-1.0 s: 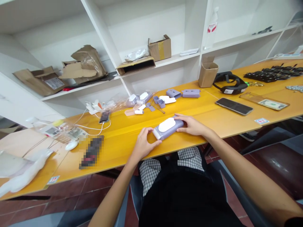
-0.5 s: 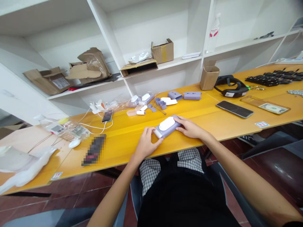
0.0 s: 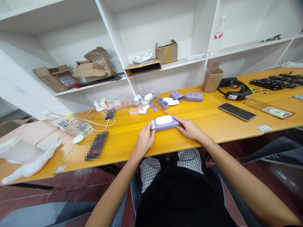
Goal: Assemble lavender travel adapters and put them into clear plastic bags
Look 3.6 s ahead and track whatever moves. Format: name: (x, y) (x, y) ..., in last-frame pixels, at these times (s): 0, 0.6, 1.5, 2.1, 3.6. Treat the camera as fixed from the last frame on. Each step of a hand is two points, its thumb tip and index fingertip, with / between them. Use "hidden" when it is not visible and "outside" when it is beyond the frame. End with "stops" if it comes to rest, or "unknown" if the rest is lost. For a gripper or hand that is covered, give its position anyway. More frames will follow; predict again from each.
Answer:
lavender adapter with white oval top: (165, 123) (165, 123) (164, 122) (164, 122) (173, 118)
left hand: (153, 131)/(154, 124) (156, 132)/(154, 123) (150, 130)/(149, 124) (150, 131)/(150, 124) (160, 140)/(166, 132)
right hand: (177, 126)/(173, 116) (178, 127)/(173, 117) (180, 125)/(180, 117) (180, 125)/(180, 118) (176, 127)/(171, 117)

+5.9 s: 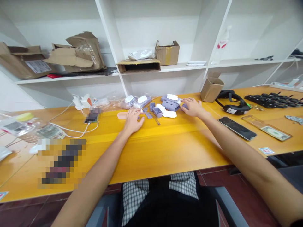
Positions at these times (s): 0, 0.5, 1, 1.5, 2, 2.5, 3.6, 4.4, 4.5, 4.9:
lavender adapter body with slot: (186, 105) (195, 120) (170, 136) (169, 133) (175, 132) (172, 129) stops
small white end piece: (134, 117) (134, 117) (141, 122) (149, 126) (152, 128) (153, 130) (156, 131) (158, 131) stops
left hand: (142, 117)/(144, 115) (123, 120)/(125, 116) (136, 123)/(143, 119) (150, 128)/(154, 123) (151, 132)/(154, 126) (154, 139)/(157, 126) (156, 140)/(158, 126) (160, 142)/(159, 126) stops
right hand: (181, 108)/(180, 102) (194, 124)/(195, 116) (173, 142)/(169, 131) (168, 139)/(167, 134) (175, 137)/(180, 134) (174, 137)/(165, 124) (173, 140)/(166, 123) stops

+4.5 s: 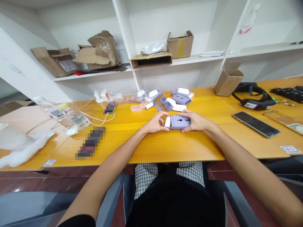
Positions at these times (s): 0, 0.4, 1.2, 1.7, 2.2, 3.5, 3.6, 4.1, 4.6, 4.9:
left hand: (170, 132)/(168, 118) (171, 131)/(169, 119) (171, 132)/(170, 119) (171, 132)/(169, 119) (171, 131)/(168, 118) (170, 128)/(172, 119) (169, 127)/(172, 119) stops

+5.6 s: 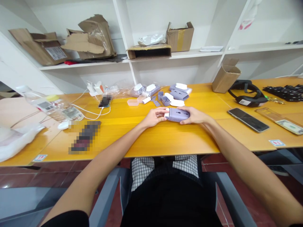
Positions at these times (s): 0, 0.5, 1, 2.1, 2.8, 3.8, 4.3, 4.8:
left hand: (168, 120)/(169, 113) (168, 120)/(169, 113) (168, 120)/(169, 112) (167, 120)/(167, 110) (167, 114)/(167, 108) (160, 119)/(166, 108) (164, 118)/(167, 112) (160, 117)/(165, 111)

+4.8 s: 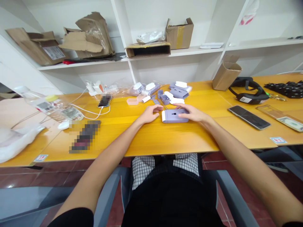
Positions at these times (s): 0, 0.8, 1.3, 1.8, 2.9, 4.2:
translucent pinkish cap: (132, 101) (132, 101) (132, 101) hidden (150, 109) (158, 115)
left hand: (160, 116)/(165, 110) (158, 112)/(156, 106) (157, 112)/(155, 106) (142, 102)/(138, 97) (150, 106)/(152, 102) (163, 125)/(164, 110)
right hand: (177, 119)/(172, 106) (186, 109)/(187, 104) (186, 110)/(187, 104) (186, 109)/(186, 107) (179, 121)/(176, 108) (178, 121)/(176, 109)

